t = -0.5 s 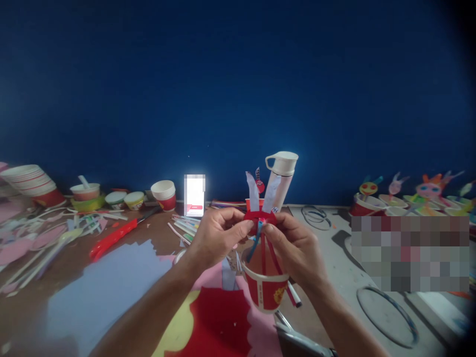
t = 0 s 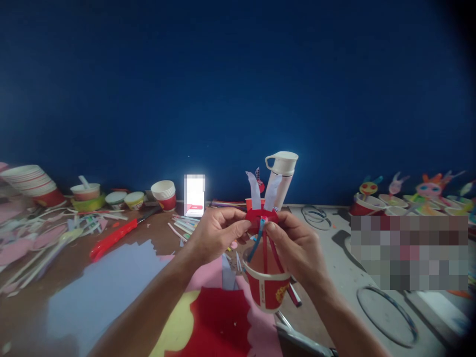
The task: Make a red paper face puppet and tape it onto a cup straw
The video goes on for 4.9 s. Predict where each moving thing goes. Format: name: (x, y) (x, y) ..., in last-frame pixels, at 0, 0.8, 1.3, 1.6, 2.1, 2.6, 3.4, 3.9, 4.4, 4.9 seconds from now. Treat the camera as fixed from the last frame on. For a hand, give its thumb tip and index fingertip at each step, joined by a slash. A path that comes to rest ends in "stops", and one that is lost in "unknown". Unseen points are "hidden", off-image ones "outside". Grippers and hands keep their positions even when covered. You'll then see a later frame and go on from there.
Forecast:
red paper cup with straws and face puppet: (265, 258) (268, 268) (268, 267) (261, 269) (261, 267) (255, 256) (257, 245) (264, 253) (260, 261) (247, 249)
left hand: (254, 224)/(257, 224) (245, 222)/(256, 228) (248, 223)/(256, 218) (256, 230)/(256, 231) (258, 230)/(257, 231) (248, 218)/(246, 223) (251, 213)/(250, 219) (244, 210)/(244, 211) (256, 220)/(259, 218) (245, 210)/(244, 215)
right hand: (267, 224)/(263, 221) (271, 227)/(267, 224) (273, 228)/(266, 224) (261, 232)/(257, 230) (267, 226)/(262, 231) (281, 213)/(272, 215) (245, 233)/(255, 222) (266, 221)/(257, 215) (259, 225)/(251, 220) (263, 218)/(250, 221)

